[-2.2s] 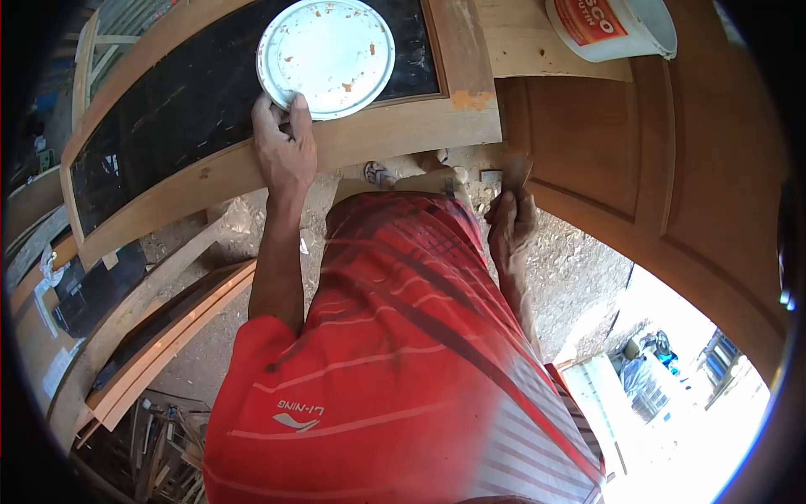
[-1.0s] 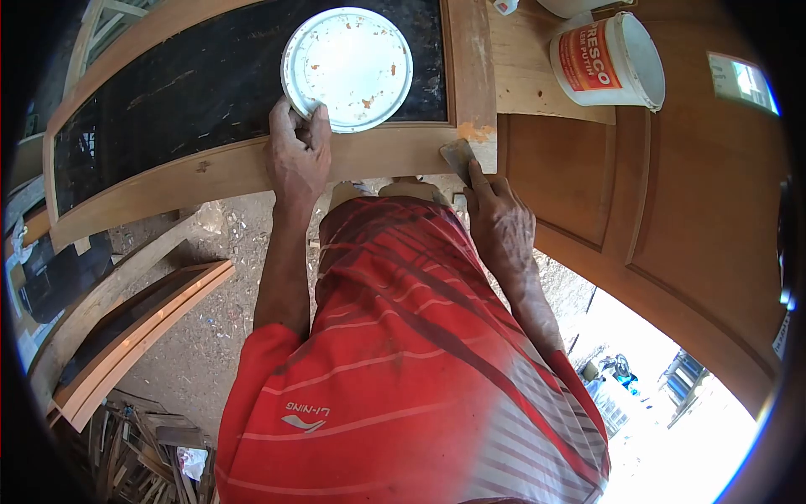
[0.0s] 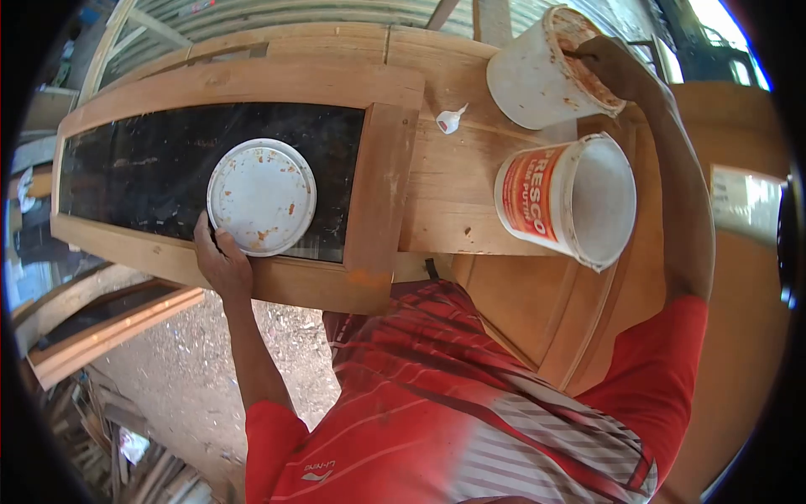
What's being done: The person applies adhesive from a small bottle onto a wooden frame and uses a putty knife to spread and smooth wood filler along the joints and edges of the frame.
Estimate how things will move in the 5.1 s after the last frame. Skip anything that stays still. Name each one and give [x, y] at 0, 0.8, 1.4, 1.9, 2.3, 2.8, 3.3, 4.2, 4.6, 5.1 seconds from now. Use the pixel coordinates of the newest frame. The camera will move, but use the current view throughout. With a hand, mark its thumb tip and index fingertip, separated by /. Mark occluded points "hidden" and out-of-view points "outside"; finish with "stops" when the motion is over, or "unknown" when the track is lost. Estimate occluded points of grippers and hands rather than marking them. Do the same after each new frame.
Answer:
metal putty knife: [574, 54] [593, 51] [609, 49] [470, 70] [418, 92] [369, 117] [403, 133] [398, 124] [385, 101] [398, 105]
small white glue bottle: [448, 121] [448, 121] [441, 127] [206, 172] [196, 206] stops
left hand: [219, 228]/[207, 210] [411, 150]/[392, 112] [446, 136]/[440, 121] [215, 168]/[206, 165] [193, 207]/[188, 200] [194, 212]/[192, 208] [197, 213]/[193, 200] [198, 208]/[193, 207] stops
right hand: [582, 57]/[576, 51] [556, 73]/[559, 75] [622, 55]/[619, 65] [502, 71]/[479, 65] [425, 118]/[406, 102] [375, 133]/[391, 133] [405, 149]/[413, 146] [402, 134]/[413, 138] [390, 117]/[396, 122] [404, 124]/[411, 123]

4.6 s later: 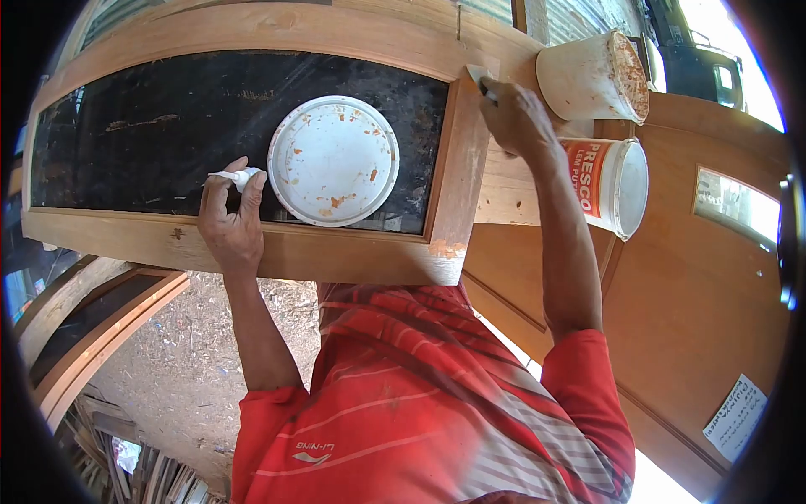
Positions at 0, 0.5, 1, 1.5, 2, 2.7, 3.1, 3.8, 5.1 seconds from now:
metal putty knife: [482, 82] [491, 87] [473, 89] [451, 52] [463, 54] [453, 63] [456, 63] [415, 71] hidden
right hand: [491, 98]/[486, 102] [499, 107]/[498, 106] [477, 97]/[478, 99] [446, 67]/[457, 64] [455, 70]/[462, 68] [449, 72]/[456, 62] [448, 80]/[457, 73] [408, 92]/[420, 82] [595, 63]/[593, 59]

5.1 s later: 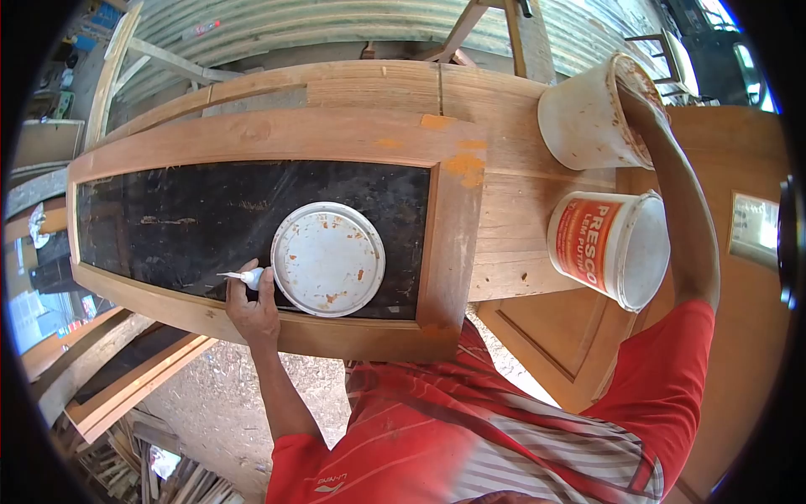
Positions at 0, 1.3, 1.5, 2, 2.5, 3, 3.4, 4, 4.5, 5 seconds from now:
metal putty knife: hidden [651, 148] [494, 166] [348, 164] [345, 161] [361, 159] [393, 163] [343, 151] [459, 155] [313, 158]
small white glue bottle: [253, 278] [214, 232] [202, 221] [203, 222] stops
left hand: [266, 269]/[253, 263] [227, 228]/[220, 224] [215, 218]/[210, 211] [215, 218]/[210, 213] [215, 218]/[209, 214] [216, 218]/[210, 213] [217, 219]/[211, 213] [216, 217]/[211, 212] [218, 216]/[212, 211] [221, 223]/[214, 217]
right hand: [605, 95]/[603, 90] [665, 169]/[643, 157] [504, 200]/[494, 173] [352, 192]/[362, 173] [337, 185]/[354, 168] [358, 185]/[373, 169] [390, 188]/[404, 173] [355, 174]/[357, 158] [476, 173]/[471, 160] [323, 183]/[330, 161]

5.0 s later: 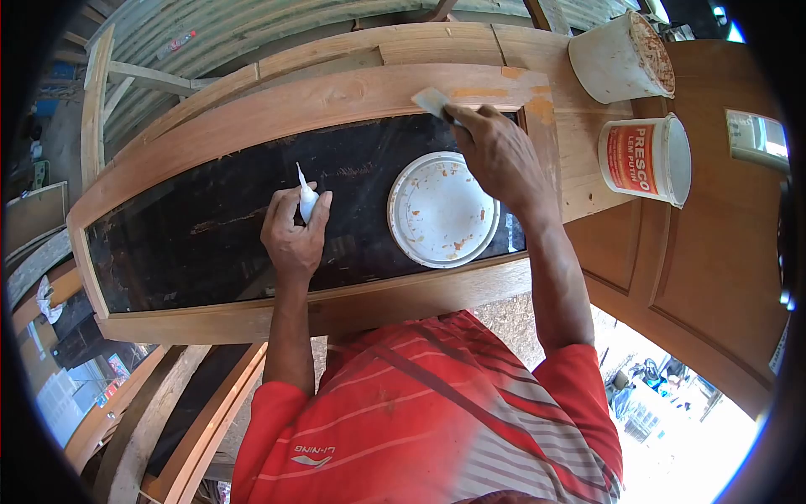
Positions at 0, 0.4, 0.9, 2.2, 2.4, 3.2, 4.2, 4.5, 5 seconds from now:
metal putty knife: [438, 106] [425, 99] [398, 124] [369, 110] [365, 116] [331, 123] [330, 124] [336, 131] [380, 120]
small white glue bottle: [307, 202] [307, 202] [271, 199] [268, 197] [269, 197] [270, 198] [271, 198] [272, 197] [265, 205]
left hand: [325, 194]/[312, 191] [325, 195]/[310, 190] [290, 194]/[275, 186] [287, 189]/[273, 185] [285, 188]/[273, 185] [283, 191]/[271, 187] [286, 190]/[273, 189] [283, 195]/[271, 190] [279, 199]/[267, 196]
right hand: [458, 126]/[453, 108] [438, 119]/[442, 115] [424, 146]/[418, 124] [392, 126]/[391, 116] [389, 133]/[389, 123] [351, 139]/[347, 118] [349, 137]/[352, 127] [351, 140]/[353, 131] [391, 131]/[395, 116]

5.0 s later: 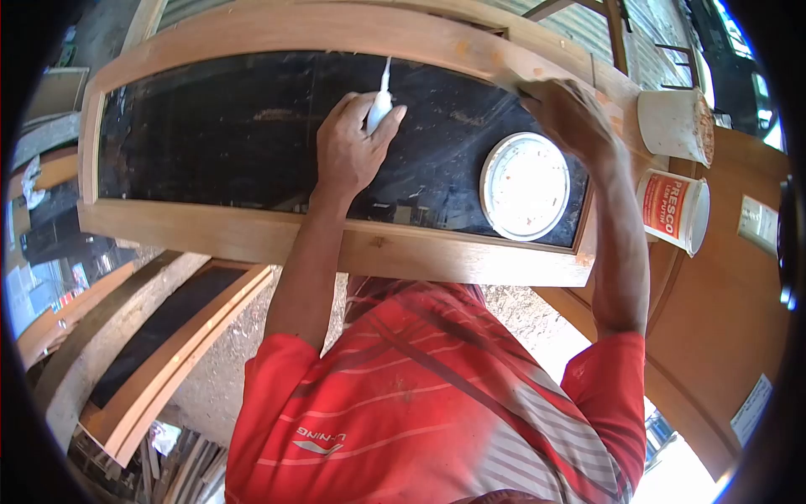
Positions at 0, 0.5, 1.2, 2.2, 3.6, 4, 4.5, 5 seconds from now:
metal putty knife: [516, 86] [538, 242] [461, 304] [474, 307] [384, 266] [363, 270] [365, 264] [365, 260]
left hand: [402, 109]/[386, 103] [406, 117]/[391, 99] [402, 125]/[391, 104] [308, 196]/[315, 158] [305, 188]/[314, 166] stops
right hand: [527, 98]/[526, 88] [537, 274]/[536, 246] [451, 328]/[471, 309] [464, 323]/[469, 314] [376, 295]/[395, 273] [358, 308]/[377, 278] [356, 302]/[372, 272] [357, 292]/[376, 269]

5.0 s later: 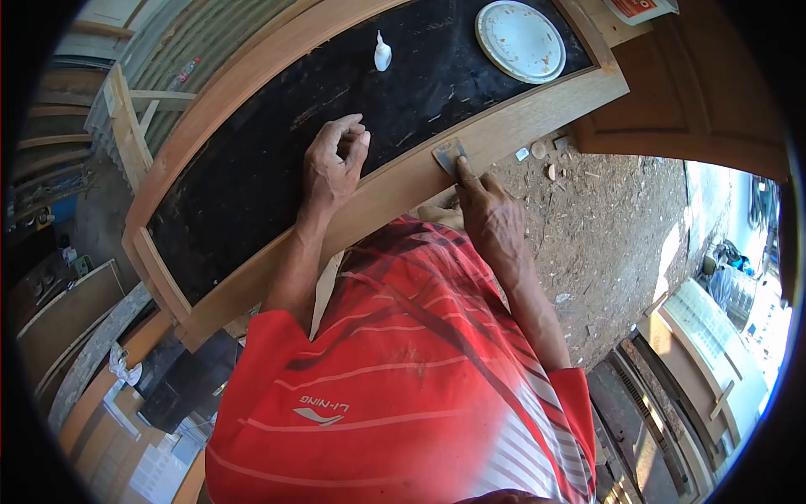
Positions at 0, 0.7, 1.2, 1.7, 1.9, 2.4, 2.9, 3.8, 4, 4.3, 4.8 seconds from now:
metal putty knife: [452, 161] [457, 160] [454, 173] [452, 172] [457, 168] [463, 160] [494, 162] [535, 170] [535, 167] [530, 166] [514, 176]
right hand: [465, 192]/[465, 162] [469, 195]/[468, 164] [465, 201]/[463, 172] [467, 197]/[463, 167] [476, 196]/[465, 163] [496, 184]/[473, 158] [516, 190]/[504, 159] [539, 192]/[539, 186] [539, 191]/[542, 187] [536, 193]/[539, 184] [522, 197]/[522, 184]

